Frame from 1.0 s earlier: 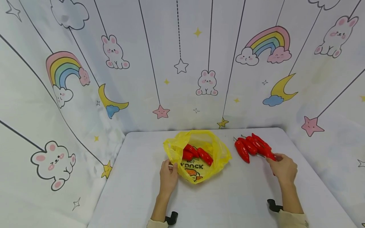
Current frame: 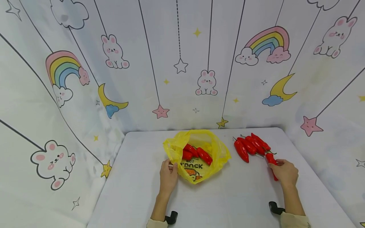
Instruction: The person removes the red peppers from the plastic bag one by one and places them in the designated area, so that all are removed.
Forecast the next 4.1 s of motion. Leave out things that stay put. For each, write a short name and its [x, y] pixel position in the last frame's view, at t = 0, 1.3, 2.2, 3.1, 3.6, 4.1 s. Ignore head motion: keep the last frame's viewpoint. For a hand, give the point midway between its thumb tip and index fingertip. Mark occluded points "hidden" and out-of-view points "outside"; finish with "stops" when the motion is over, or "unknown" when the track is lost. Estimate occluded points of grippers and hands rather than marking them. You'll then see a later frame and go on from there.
right hand: [276, 163] [275, 152] [252, 143] [224, 144] [214, 148] [208, 151]

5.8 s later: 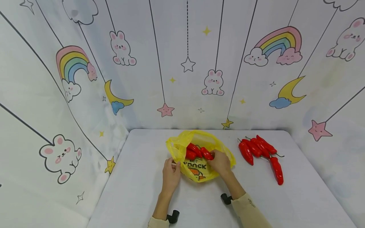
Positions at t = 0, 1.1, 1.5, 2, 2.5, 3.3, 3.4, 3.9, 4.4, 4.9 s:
red pepper: [207, 155] [207, 152] [206, 150] [209, 149] [213, 147] [221, 146] [223, 147] [232, 149] [238, 152] [247, 155]
right hand: [210, 158] [210, 155] [210, 155] [212, 153] [216, 151] [225, 151] [226, 151] [236, 152] [242, 155] [251, 158]

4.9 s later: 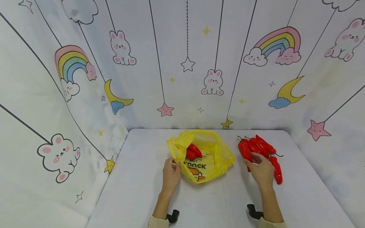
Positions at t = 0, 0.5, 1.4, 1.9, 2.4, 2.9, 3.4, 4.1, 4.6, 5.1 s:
red pepper: [246, 155] [256, 159] [266, 163] [267, 165] [267, 167] [267, 168] [266, 171] stops
right hand: [250, 157] [259, 162] [270, 168] [272, 170] [271, 173] [271, 173] [272, 166] [255, 156] [241, 149] [228, 145]

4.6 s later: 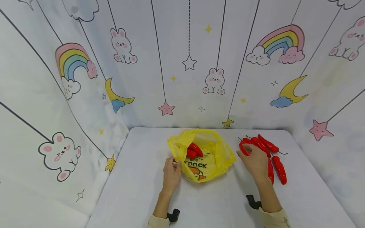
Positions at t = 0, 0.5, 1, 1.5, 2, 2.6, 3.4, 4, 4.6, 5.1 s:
red pepper: [196, 149] [196, 149] [196, 149] [196, 149] [196, 149] [195, 149] [197, 147] [200, 147] [205, 148] [210, 150]
right hand: [242, 149] [230, 145] [218, 143] [207, 145] [201, 149] [200, 151] [202, 150] [207, 149] [212, 150] [217, 153]

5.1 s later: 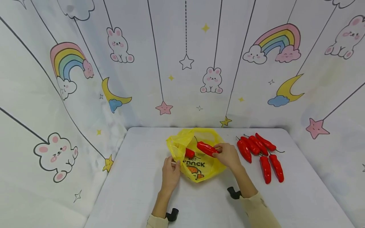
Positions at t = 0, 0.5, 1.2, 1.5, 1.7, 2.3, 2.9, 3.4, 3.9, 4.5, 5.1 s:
red pepper: [208, 149] [215, 151] [239, 152] [248, 155] [252, 156] [258, 163] [260, 166] [262, 167] stops
right hand: [215, 152] [223, 153] [248, 158] [256, 161] [261, 163] [266, 169] [268, 173] [271, 173] [274, 168] [258, 149] [235, 143]

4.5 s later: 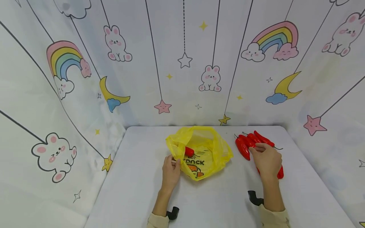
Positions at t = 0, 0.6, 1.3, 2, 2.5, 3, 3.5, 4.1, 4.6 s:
right hand: [256, 147] [234, 141] [210, 146] [195, 151] [191, 153] [191, 154] [191, 154] [193, 154] [198, 153]

